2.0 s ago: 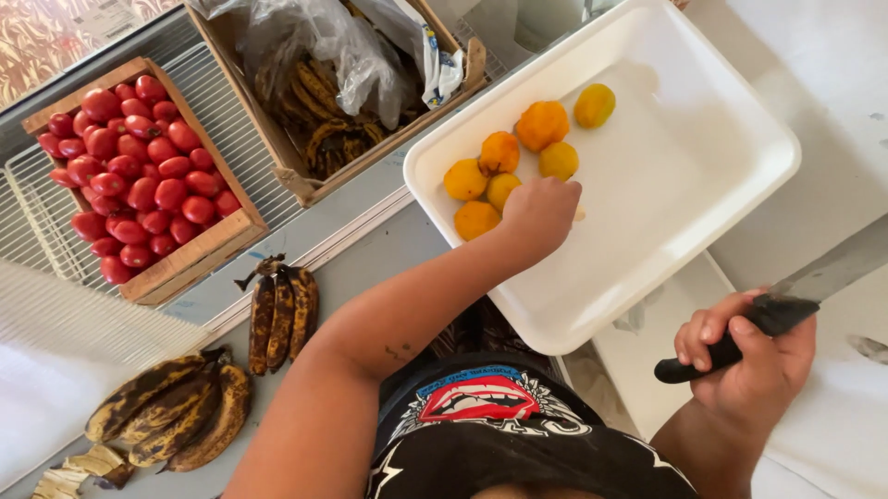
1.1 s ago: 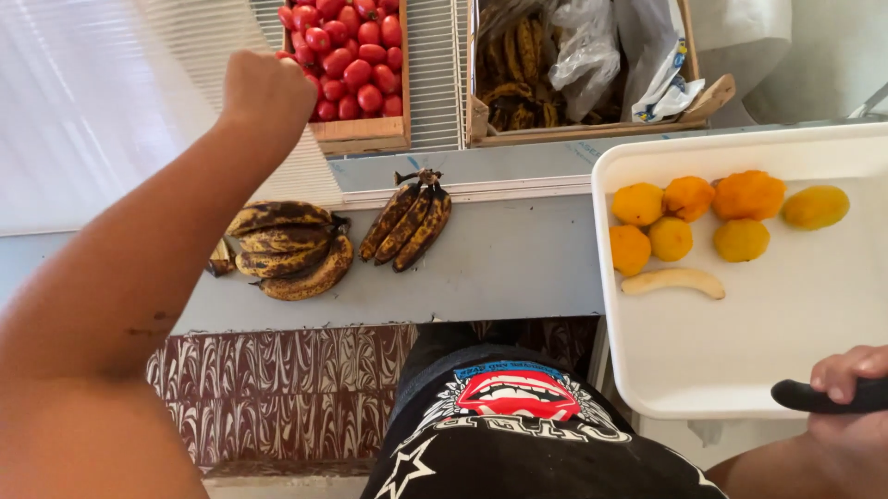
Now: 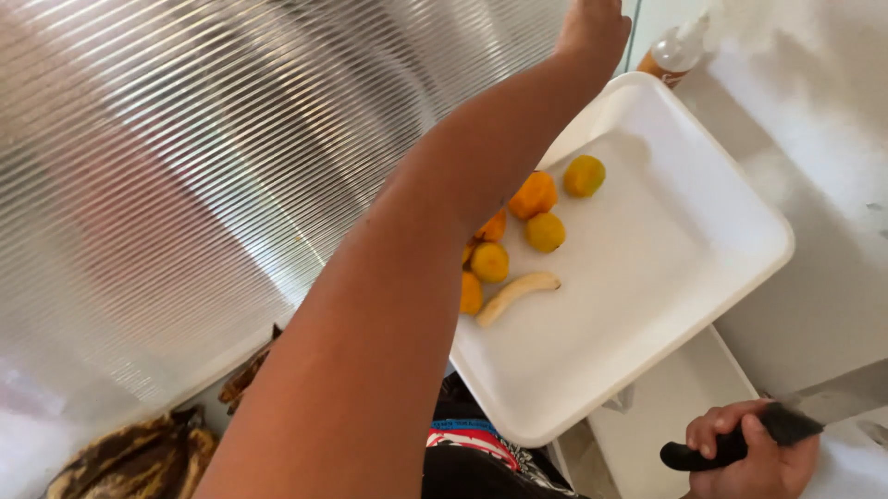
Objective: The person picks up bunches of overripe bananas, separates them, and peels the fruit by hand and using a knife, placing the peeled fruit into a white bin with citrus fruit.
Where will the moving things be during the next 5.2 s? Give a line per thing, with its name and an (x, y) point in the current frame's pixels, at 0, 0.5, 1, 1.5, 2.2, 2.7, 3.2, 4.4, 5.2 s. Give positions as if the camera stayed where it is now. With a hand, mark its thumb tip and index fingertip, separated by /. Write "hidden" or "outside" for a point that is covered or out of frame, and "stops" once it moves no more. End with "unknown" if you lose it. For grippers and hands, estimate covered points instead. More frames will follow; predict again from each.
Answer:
large knife with black handle: (812, 412) (783, 407) outside (402, 421) (325, 391) (309, 393) stops
ribbed translucent sliding panel: (236, 166) (98, 319) stops
overripe banana: (265, 403) (265, 403) (265, 403) (265, 403) (265, 403) (256, 410) (242, 423) outside outside
overripe banana: (229, 414) (229, 414) (229, 414) (229, 414) (229, 414) (236, 401) (232, 404) (213, 418) (175, 440)
overripe banana with dried stem: (246, 374) (246, 374) (246, 374) (246, 374) (246, 374) (257, 373) (244, 380) (214, 398) (121, 445)
left hand: (581, 61)/(602, 27) (660, 140)/(686, 132) outside outside (244, 455)/(225, 420) (274, 420)/(269, 405) (274, 421)/(252, 408) outside outside
right hand: (744, 420)/(744, 423) (722, 420)/(722, 422) outside/(536, 471) (402, 486)/(436, 447) (304, 456)/(338, 413) (300, 434)/(338, 412) (272, 397)/(306, 362) (219, 435)/(213, 389) outside

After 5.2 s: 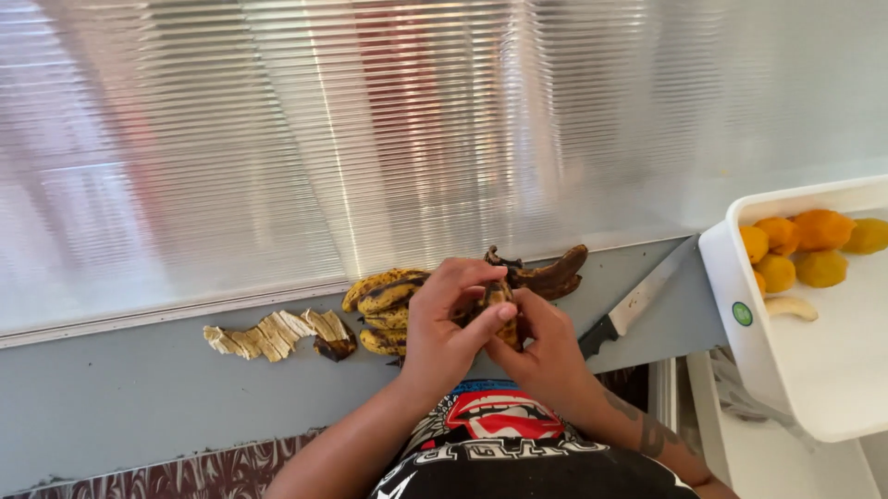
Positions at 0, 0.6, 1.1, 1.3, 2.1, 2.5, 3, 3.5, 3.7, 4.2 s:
overripe banana: (502, 313) (496, 287) (547, 292) (528, 293) (449, 333) (498, 292) (405, 314) (399, 305) (421, 290) (455, 287)
left hand: (514, 306)/(507, 269) (482, 273)/(487, 266) (413, 279)/(425, 275) (291, 319)/(314, 309) (285, 309)/(271, 297) (413, 371)/(401, 367) (339, 296)/(323, 280) (429, 293)/(438, 286) (419, 288)/(432, 289) (484, 336)/(457, 330)
right hand: (486, 324)/(500, 322) (482, 331)/(488, 329) (548, 322)/(526, 283) (553, 304)/(540, 268) (522, 314)/(506, 279) (542, 294)/(532, 262) (465, 330)/(451, 276) (458, 352)/(445, 315) (455, 348)/(451, 311) (485, 316)/(471, 286)

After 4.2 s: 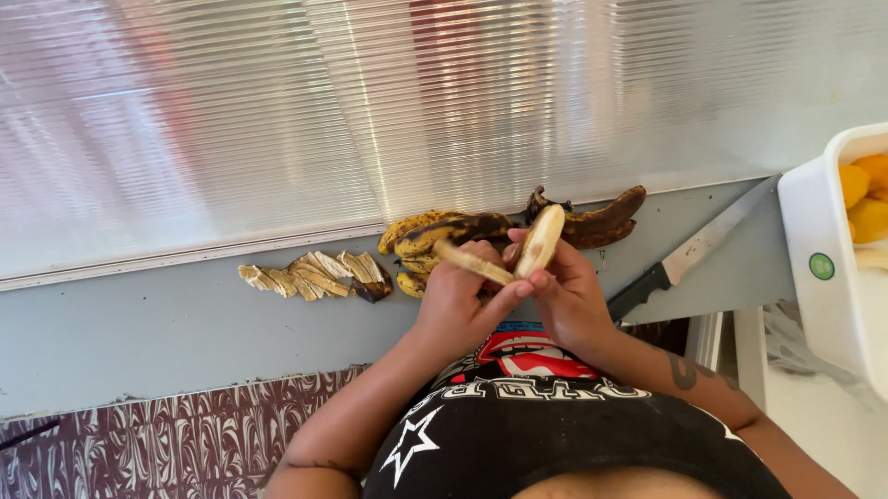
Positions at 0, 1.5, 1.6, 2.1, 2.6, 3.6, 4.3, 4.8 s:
overripe banana: (538, 244) (523, 247) (518, 245) (524, 256) (551, 237) (550, 250) (611, 239) outside
narrow strip of banana peel: (472, 262) (316, 291) (316, 291) (316, 291) (316, 291) (316, 291) hidden hidden
wide banana peel: hidden hidden hidden hidden hidden (482, 272) (319, 283) (319, 283)
left hand: (532, 289)/(501, 282) (505, 263)/(468, 252) (532, 262)/(494, 261) (518, 253)/(502, 276) (567, 287)/(520, 284) (475, 266)/(487, 282) (246, 270)/(221, 286) unknown
right hand: (532, 268)/(516, 235) (542, 260)/(518, 228) (536, 263)/(526, 230) (535, 261)/(520, 239) (537, 255)/(550, 217) (532, 257)/(522, 231) (609, 260)/(610, 218) outside

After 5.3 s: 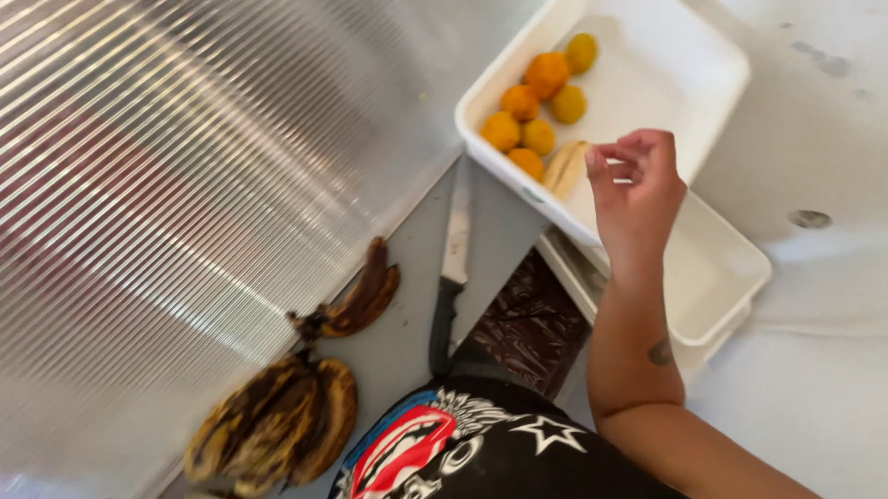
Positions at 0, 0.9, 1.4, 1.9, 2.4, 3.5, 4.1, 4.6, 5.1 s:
overripe banana: (372, 305) (366, 306) (309, 396) outside (258, 452) (329, 415) (347, 421) (357, 412) (336, 389)
overripe banana with dried stem: (355, 295) (357, 303) (404, 322) (459, 258) (376, 277) (361, 285) stops
left hand: (169, 457)/(136, 436) (300, 436)/(280, 421) (333, 415)/(312, 380) outside/(201, 492) (261, 452)/(245, 406) (280, 487)/(282, 452) (304, 490)/(308, 475) (329, 479)/(328, 469) (257, 426)/(270, 417)
right hand: (594, 151)/(626, 144) (358, 327)/(363, 296) (403, 345)/(419, 341) (472, 279)/(444, 283) (386, 295)/(368, 274) (338, 431)/(317, 400) (354, 439)/(331, 410) (370, 431)/(347, 405) (340, 409)/(317, 373)

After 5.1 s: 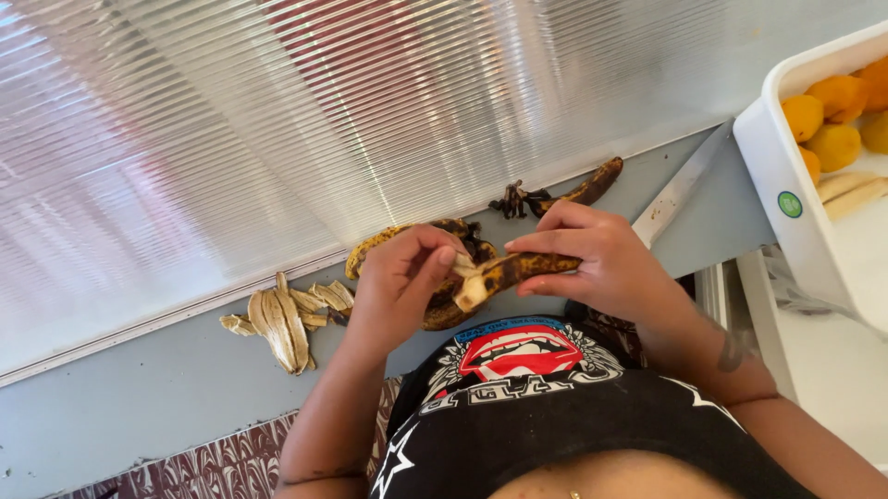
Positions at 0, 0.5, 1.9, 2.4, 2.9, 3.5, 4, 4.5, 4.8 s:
overripe banana: (518, 269) (500, 261) (495, 265) (486, 281) (486, 303) (476, 293) (475, 290) (499, 259) (503, 256)
left hand: (453, 257)/(461, 257) (386, 234)/(435, 240) (312, 295)/(295, 288) (485, 299)/(478, 270) (466, 270)/(467, 267) (443, 259)/(449, 260) (398, 254)/(409, 256) (302, 271)/(303, 282) (294, 295)/(289, 284)
right hand: (515, 287)/(512, 246) (504, 271)/(516, 240) (500, 264)/(490, 248) (495, 282)/(487, 265) (482, 298)/(482, 280) (477, 288)/(478, 260) (477, 308)/(476, 275) (498, 271)/(507, 247) (506, 272)/(513, 235)

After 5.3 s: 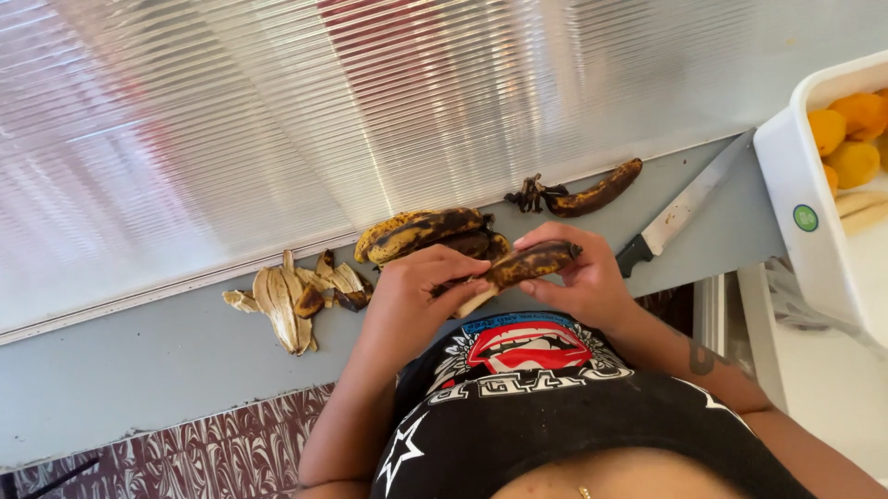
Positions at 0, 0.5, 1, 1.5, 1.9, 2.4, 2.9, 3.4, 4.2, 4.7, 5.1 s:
overripe banana: (522, 268) (509, 276) (510, 255) (516, 259) (511, 269) (513, 269) (514, 268) (502, 291) (496, 290) (489, 275) (503, 251)
left hand: (485, 284)/(490, 264) (420, 255)/(415, 236) (341, 261)/(327, 244) (496, 290)/(494, 256) (496, 278)/(497, 269) (467, 254)/(466, 226) (491, 272)/(490, 259) (470, 258)/(475, 257) (469, 263)/(472, 260) (387, 245)/(405, 242) (324, 282)/(297, 276)
right hand: (513, 286)/(518, 246) (514, 293)/(512, 254) (513, 269)/(523, 245) (515, 266)/(530, 239) (515, 262)/(524, 239) (527, 270)/(534, 241) (523, 273)/(525, 248) (524, 298)/(536, 268) (505, 275)/(507, 223) (509, 288)/(535, 228) (521, 264)/(554, 211)

